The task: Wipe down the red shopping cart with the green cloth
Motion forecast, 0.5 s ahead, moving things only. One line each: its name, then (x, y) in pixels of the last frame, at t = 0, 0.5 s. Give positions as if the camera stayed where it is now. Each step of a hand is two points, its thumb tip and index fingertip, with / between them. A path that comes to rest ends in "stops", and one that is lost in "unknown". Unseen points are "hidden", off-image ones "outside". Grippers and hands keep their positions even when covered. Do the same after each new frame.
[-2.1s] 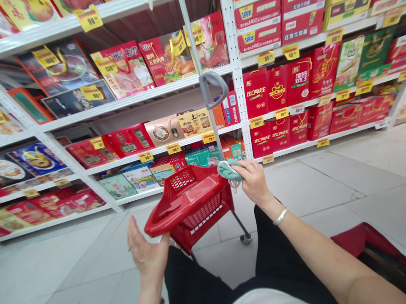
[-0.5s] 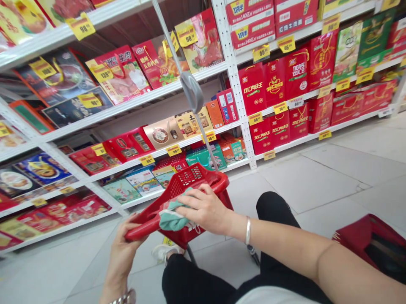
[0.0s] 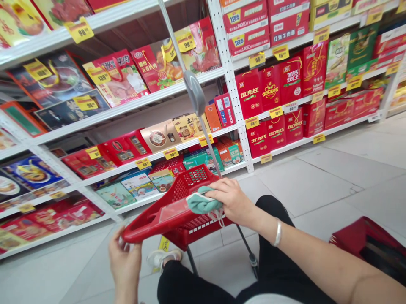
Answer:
left hand: (140, 232)/(124, 226) (179, 216)/(174, 206)

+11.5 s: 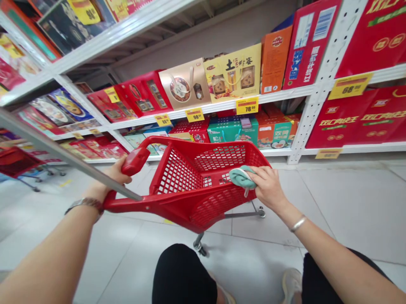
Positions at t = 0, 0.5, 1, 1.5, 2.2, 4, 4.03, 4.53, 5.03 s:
small red shopping cart: (204, 186) (211, 179) (209, 180) (208, 181) (210, 182) (204, 181) (205, 179) (201, 182) (199, 182)
green cloth: (243, 177) (170, 201) (246, 180) (272, 170) (159, 201) (180, 198) (168, 203) (186, 206) (221, 192)
left hand: (129, 179)/(125, 157) (133, 182)/(135, 164) unknown
right hand: (256, 180)/(242, 175) (188, 201)/(172, 196) (261, 183)/(245, 177) (288, 173)/(272, 166) (165, 215)/(159, 198) (196, 198)/(181, 195) (184, 201)/(169, 198) (199, 202)/(188, 202) (237, 192)/(221, 190)

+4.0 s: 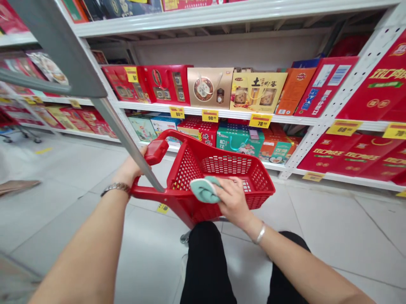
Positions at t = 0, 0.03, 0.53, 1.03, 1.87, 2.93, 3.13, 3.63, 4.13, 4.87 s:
small red shopping cart: (216, 179) (216, 177) (213, 179) (213, 179) (220, 179) (221, 176) (220, 174) (221, 173) (220, 172) (215, 173)
green cloth: (206, 189) (195, 192) (203, 197) (232, 191) (268, 193) (224, 194) (241, 196) (275, 203) (238, 187) (242, 202)
left hand: (148, 169)/(148, 146) (148, 169)/(148, 146) (144, 170)/(144, 147) (134, 164)/(118, 154) (170, 171)/(171, 167) (174, 167)/(172, 170) (173, 165)/(170, 169) (174, 163)/(170, 168) (175, 161)/(172, 165) (166, 158)/(163, 158)
right hand: (219, 192)/(207, 187) (209, 192)/(197, 188) (215, 196)/(205, 194) (245, 193)/(232, 189) (281, 197)/(269, 191) (225, 198)/(223, 197) (244, 199)/(241, 199) (284, 205)/(277, 204) (248, 189)/(240, 184) (248, 202)/(243, 200)

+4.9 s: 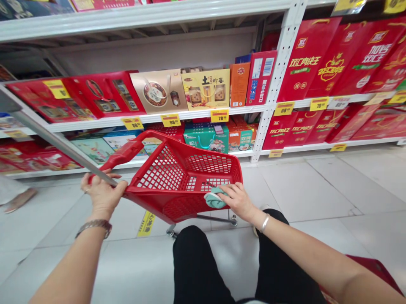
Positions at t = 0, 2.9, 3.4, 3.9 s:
small red shopping cart: (184, 179) (187, 188) (193, 186) (202, 179)
green cloth: (215, 198) (204, 246) (243, 213) (215, 240)
left hand: (124, 180)/(120, 181) (150, 183)/(142, 173) (161, 174)/(151, 167) (197, 206)/(177, 190)
right hand: (221, 196)/(216, 196) (208, 242)/(205, 242) (250, 212)/(245, 211) (219, 239)/(216, 239)

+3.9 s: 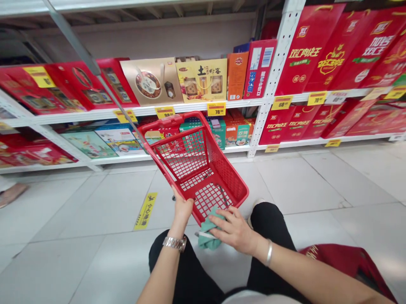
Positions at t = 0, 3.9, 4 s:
small red shopping cart: (198, 173) (192, 179) (192, 179)
green cloth: (209, 233) (236, 147) (237, 149)
right hand: (213, 232)/(210, 232) (239, 149)/(235, 150) (238, 151)/(234, 151)

